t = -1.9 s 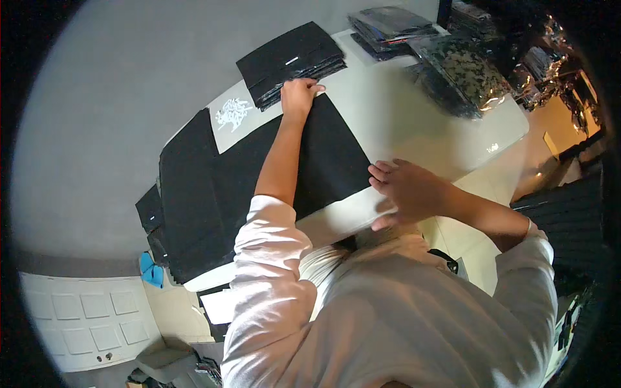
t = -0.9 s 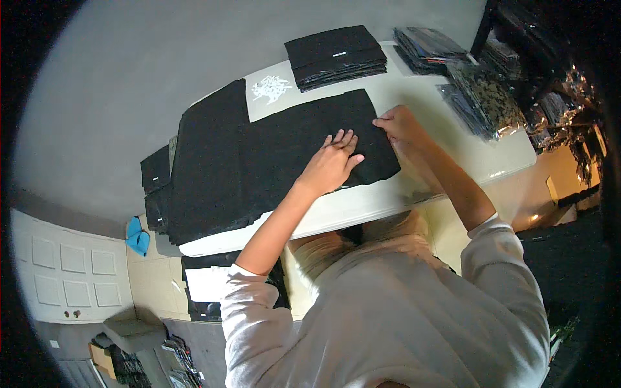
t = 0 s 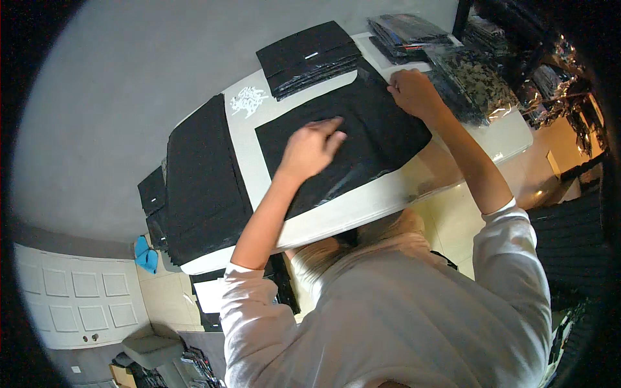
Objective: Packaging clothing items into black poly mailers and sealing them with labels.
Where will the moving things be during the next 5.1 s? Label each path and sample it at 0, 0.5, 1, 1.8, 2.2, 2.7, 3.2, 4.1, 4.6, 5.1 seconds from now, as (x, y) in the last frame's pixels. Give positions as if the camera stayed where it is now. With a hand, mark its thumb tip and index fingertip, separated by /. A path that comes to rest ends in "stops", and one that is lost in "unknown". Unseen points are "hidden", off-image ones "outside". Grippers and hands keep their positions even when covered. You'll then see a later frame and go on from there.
black poly mailer: (347, 138) (313, 157) (318, 154) (327, 160) (336, 161) (339, 162) (338, 162) (318, 116) (303, 83) (328, 133)
left hand: (342, 135)/(340, 121) (268, 147)/(252, 135) (264, 137)/(254, 128) (277, 188)/(266, 178) (278, 157)/(274, 141) (289, 167)/(292, 160) (296, 135)/(305, 130) (257, 83)/(258, 83) (210, 70)/(214, 66) (224, 85)/(231, 88)
right hand: (389, 88)/(395, 86) (308, 119)/(308, 118) (331, 158)/(338, 140) (362, 132)/(355, 127) (375, 140)/(370, 137) (382, 148)/(376, 142) (367, 125)/(364, 123) (364, 63)/(369, 70) (375, 16)/(370, 20) (385, 32)/(382, 36)

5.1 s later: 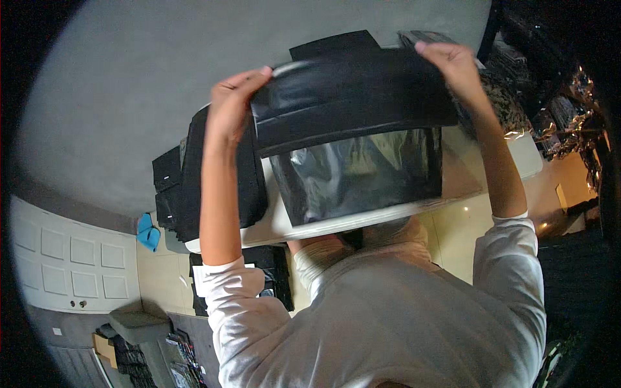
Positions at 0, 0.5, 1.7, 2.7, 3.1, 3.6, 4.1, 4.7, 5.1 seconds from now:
black poly mailer: (355, 131) (364, 160) (364, 161) (364, 166) stops
left hand: (267, 70)/(272, 74) (310, 130)/(302, 120) (313, 170)/(317, 162) (359, 149)/(348, 129) (349, 171)/(321, 131) (354, 143)/(343, 120) (353, 169)/(322, 123) (322, 183)/(306, 130) (318, 184)/(303, 127)
right hand: (418, 47)/(415, 50) (403, 118)/(407, 107) (414, 159)/(409, 150) (364, 154)/(364, 126) (387, 163)/(396, 121) (360, 149)/(364, 118) (385, 164)/(399, 115) (407, 167)/(409, 114) (387, 158)/(384, 111)

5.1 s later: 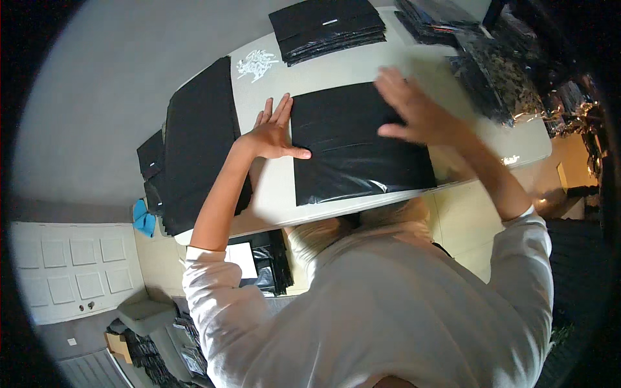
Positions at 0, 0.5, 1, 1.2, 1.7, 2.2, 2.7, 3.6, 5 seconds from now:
small white label: hidden hidden hidden hidden hidden hidden (348, 118) (359, 143) (362, 143)
left hand: (307, 163)/(287, 99) (360, 173)/(338, 136) (334, 189)/(301, 153) (329, 188)/(295, 154) (263, 80)/(259, 80) (263, 66)/(259, 68) (340, 116)/(340, 116) (351, 144)/(354, 139) (356, 145)/(358, 138)
right hand: (385, 135)/(380, 80) (347, 194)/(351, 143) (396, 184)/(415, 136) (402, 185)/(420, 137) (405, 175)/(419, 140) stops

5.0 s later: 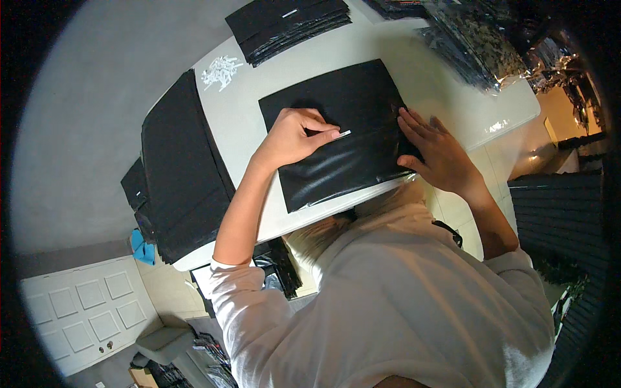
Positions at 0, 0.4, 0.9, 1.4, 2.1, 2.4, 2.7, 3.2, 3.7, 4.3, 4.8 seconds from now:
piece of clear tape: hidden hidden hidden hidden (302, 199) (312, 198) (327, 203) (343, 187) (339, 134) stops
left hand: (337, 137)/(338, 129) (268, 130)/(281, 129) (279, 245)/(298, 243) (287, 229)/(302, 228) (290, 230)/(306, 208) (300, 234)/(315, 209) (314, 235)/(328, 212) (320, 187)/(335, 187) (324, 137)/(326, 136) (326, 133)/(322, 130) (325, 134)/(318, 126)
right hand: (398, 163)/(407, 118) (404, 152)/(406, 118) (412, 113)/(414, 112) (408, 114)/(411, 113) (406, 103)/(417, 118) (370, 170)/(368, 181) (346, 205)/(345, 210) (358, 192)/(365, 188) (349, 129)/(366, 139) (345, 126)/(363, 133) (352, 128)/(366, 126)

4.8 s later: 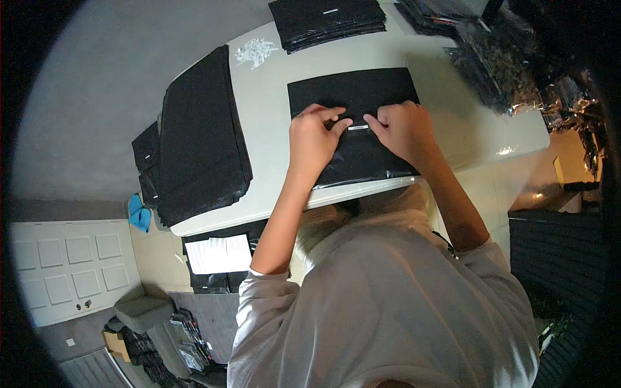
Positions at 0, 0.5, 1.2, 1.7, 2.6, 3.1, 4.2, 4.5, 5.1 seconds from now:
black poly mailer: (357, 124) (357, 124) (360, 127) (362, 124) outside (319, 17) (330, 13) stops
small white label: (358, 127) (358, 127) (358, 127) (358, 127) (330, 42) (319, 16) (328, 10) stops
left hand: (347, 125)/(340, 115) (352, 143)/(348, 136) (371, 185)/(363, 177) (367, 171)/(361, 169) (261, 84)/(269, 95) (282, 62)/(282, 78) (284, 43)/(296, 55) (288, 46)/(296, 58) (289, 42)/(294, 52)
right hand: (372, 123)/(385, 124) (384, 145)/(385, 130) (414, 174)/(425, 189) (402, 187)/(401, 193) outside (336, 50)/(321, 33) (389, 17)/(391, 32) (385, 20)/(386, 34) (382, 14)/(383, 29)

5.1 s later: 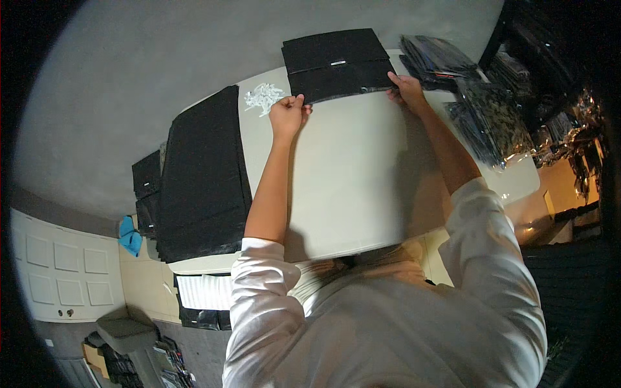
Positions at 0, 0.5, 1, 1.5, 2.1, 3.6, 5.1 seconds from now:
black poly mailer: (339, 65) (364, 149) (365, 154) (365, 154) (365, 154) hidden hidden
small white label: (338, 63) (363, 149) (363, 153) (363, 153) (363, 153) hidden hidden
stack of labeled black mailers: (342, 96) (342, 96) (342, 96) (335, 72) (354, 56) (369, 150) (346, 87)
left hand: (301, 94)/(305, 105) (312, 184)/(303, 173) (287, 96)/(285, 111) (288, 62)/(287, 79) (301, 45)/(305, 58) (319, 138)/(302, 158) (306, 85)/(293, 96)
right hand: (389, 71)/(388, 85) (420, 170)/(430, 184) (399, 65)/(401, 74) (362, 42)/(363, 59) (389, 35)/(386, 48) (417, 124)/(412, 133) (376, 74)/(381, 77)

